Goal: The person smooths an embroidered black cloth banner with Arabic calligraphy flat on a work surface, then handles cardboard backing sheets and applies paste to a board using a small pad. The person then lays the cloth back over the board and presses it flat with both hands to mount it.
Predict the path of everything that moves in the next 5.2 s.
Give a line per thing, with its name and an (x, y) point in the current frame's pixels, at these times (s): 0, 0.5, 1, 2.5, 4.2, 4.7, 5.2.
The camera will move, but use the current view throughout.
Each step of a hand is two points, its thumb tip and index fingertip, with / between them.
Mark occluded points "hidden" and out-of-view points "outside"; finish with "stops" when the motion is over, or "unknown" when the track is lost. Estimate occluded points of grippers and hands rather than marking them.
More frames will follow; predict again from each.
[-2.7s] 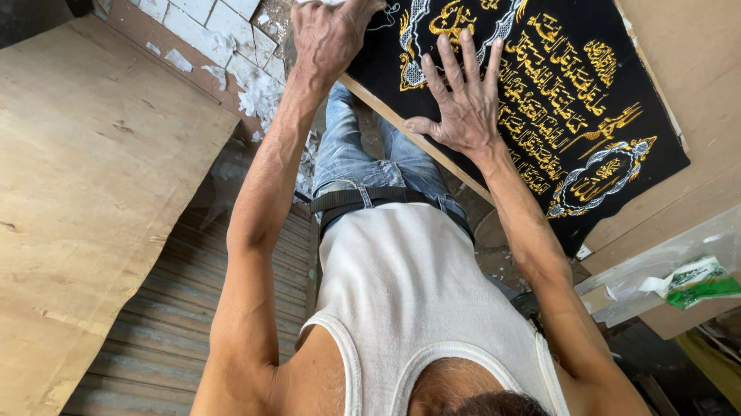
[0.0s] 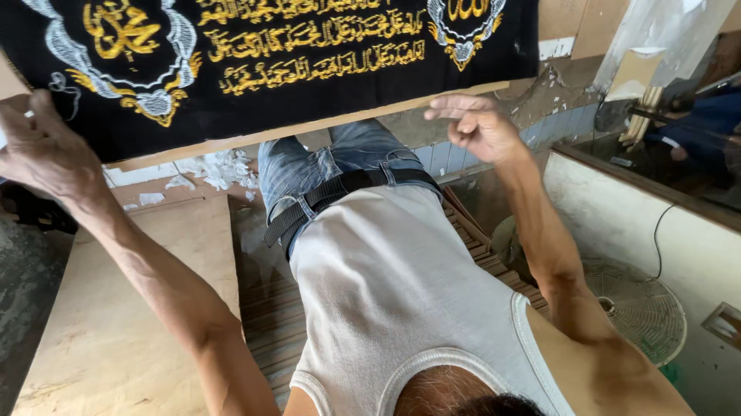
black embroidered calligraphy cloth: (307, 12) hidden hidden (296, 28) (283, 11) (279, 22) (321, 30)
right hand: (462, 129)/(435, 105) (494, 104)/(465, 84) (484, 76)/(469, 59) (429, 71)/(446, 13) unknown

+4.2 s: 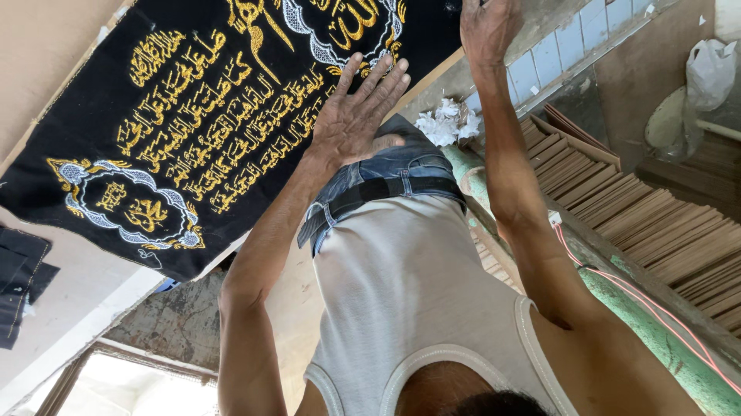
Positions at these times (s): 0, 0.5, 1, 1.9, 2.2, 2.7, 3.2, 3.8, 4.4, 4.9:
black embroidered calligraphy cloth: (226, 121) (233, 125) (262, 112) (238, 77) (233, 62) (212, 75) (197, 74) (171, 127) (196, 103) (178, 118)
left hand: (407, 148)/(408, 77) (355, 192)/(340, 142) (299, 149)/(247, 130) (198, 208)/(171, 227) (181, 231)/(194, 231) (176, 225)/(189, 225) (180, 225)/(195, 225) (124, 238)/(124, 239) (32, 127)/(58, 145) (22, 126)/(57, 148)

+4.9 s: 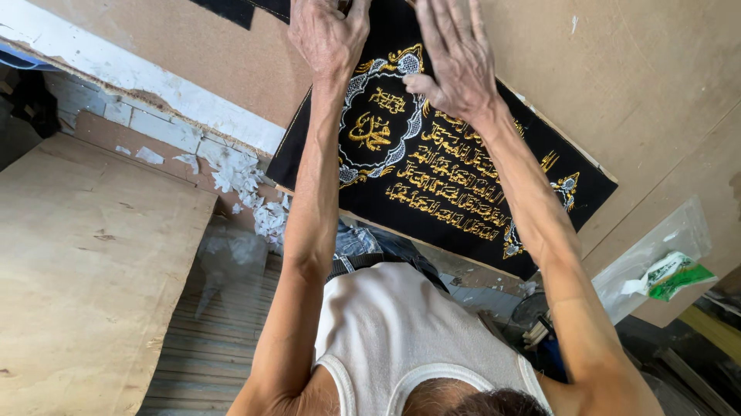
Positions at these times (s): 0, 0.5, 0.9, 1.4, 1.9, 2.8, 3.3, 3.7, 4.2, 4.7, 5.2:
black embroidered calligraphy cloth: (454, 156) (457, 158) (458, 164) (460, 167) (456, 165) (454, 167) (451, 166) (453, 154) (443, 158) (426, 157) (420, 156)
right hand: (401, 95)/(414, 14) (366, 112)/(352, 45) (360, 133)/(362, 57) (424, 87)/(422, 31) (380, 67)/outside (380, 101)/(393, 45) (381, 81)/(383, 35) (369, 33)/outside (422, 137)/(451, 99) (489, 148)/(530, 132) (553, 175)/(589, 183)

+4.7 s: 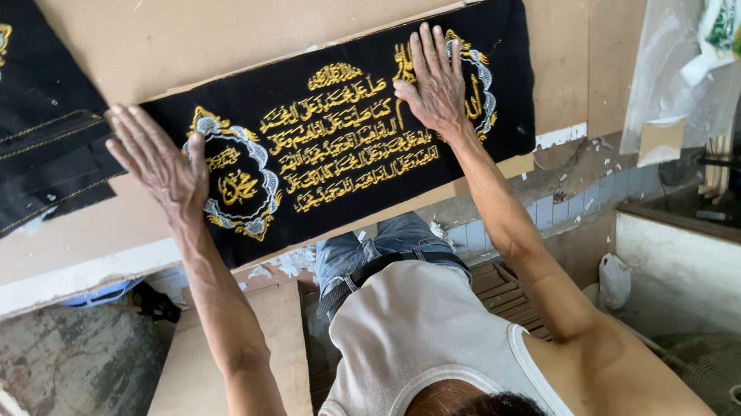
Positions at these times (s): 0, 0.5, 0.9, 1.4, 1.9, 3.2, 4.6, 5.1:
black embroidered calligraphy cloth: (345, 139) (337, 142) (332, 142) (332, 144) (333, 143) (361, 142) stops
left hand: (197, 133)/(130, 109) (194, 132)/(122, 112) (486, 97)/(475, 44) (501, 103)/(489, 48) (501, 153)/(494, 97) (501, 74)/(495, 34) (330, 132)/(285, 91) (366, 157)/(318, 100)
right hand: (395, 81)/(416, 34) (484, 43)/(528, 15) (519, 27)/(522, 36) (517, 36)/(523, 37) (523, 114)/(530, 110) (490, 126)/(507, 97) (401, 95)/(416, 47) unknown

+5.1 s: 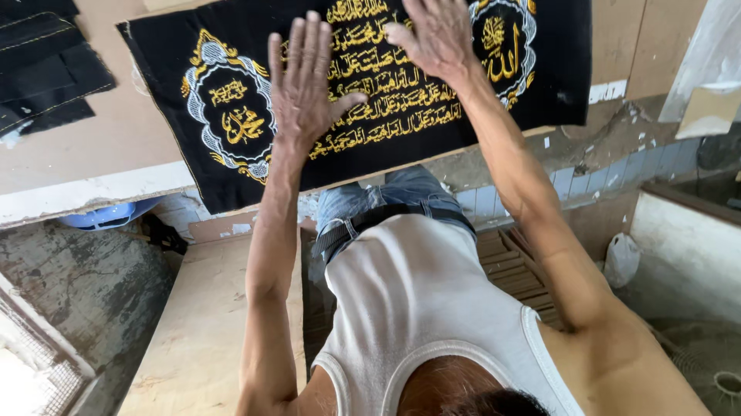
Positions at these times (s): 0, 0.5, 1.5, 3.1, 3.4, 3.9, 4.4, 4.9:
black embroidered calligraphy cloth: (368, 79) (339, 96) (350, 97) (348, 87) (344, 89) (357, 83) (347, 91) (367, 69)
left hand: (368, 98)/(322, 28) (324, 143)/(277, 100) (267, 184)/(213, 146) (515, 159)/(528, 109) (513, 161)/(531, 127) unknown

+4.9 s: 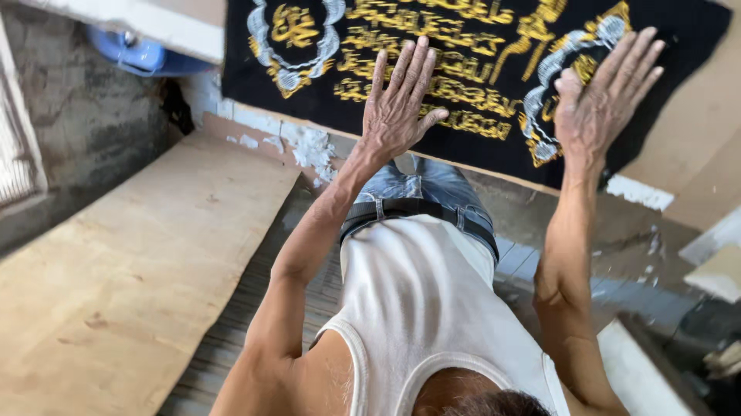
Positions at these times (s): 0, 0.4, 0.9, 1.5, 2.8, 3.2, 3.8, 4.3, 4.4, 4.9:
black embroidered calligraphy cloth: (434, 52) (446, 44) (430, 29) (395, 19) (418, 35) (422, 51) (439, 47) (435, 50) (431, 53) (409, 54)
left hand: (450, 116)/(429, 53) (329, 84)/(279, 49) (250, 62)/(243, 67) (239, 57)/(233, 61) (272, 97)/(227, 75) (354, 98)/(318, 43) outside outside outside outside
right hand: (570, 70)/(635, 40) (542, 5)/outside (303, 112)/(286, 42) (280, 122)/(257, 66) (290, 38)/outside (399, 28)/outside (504, 41)/outside (506, 49)/outside (500, 48)/(562, 1) (560, 47)/(627, 12)

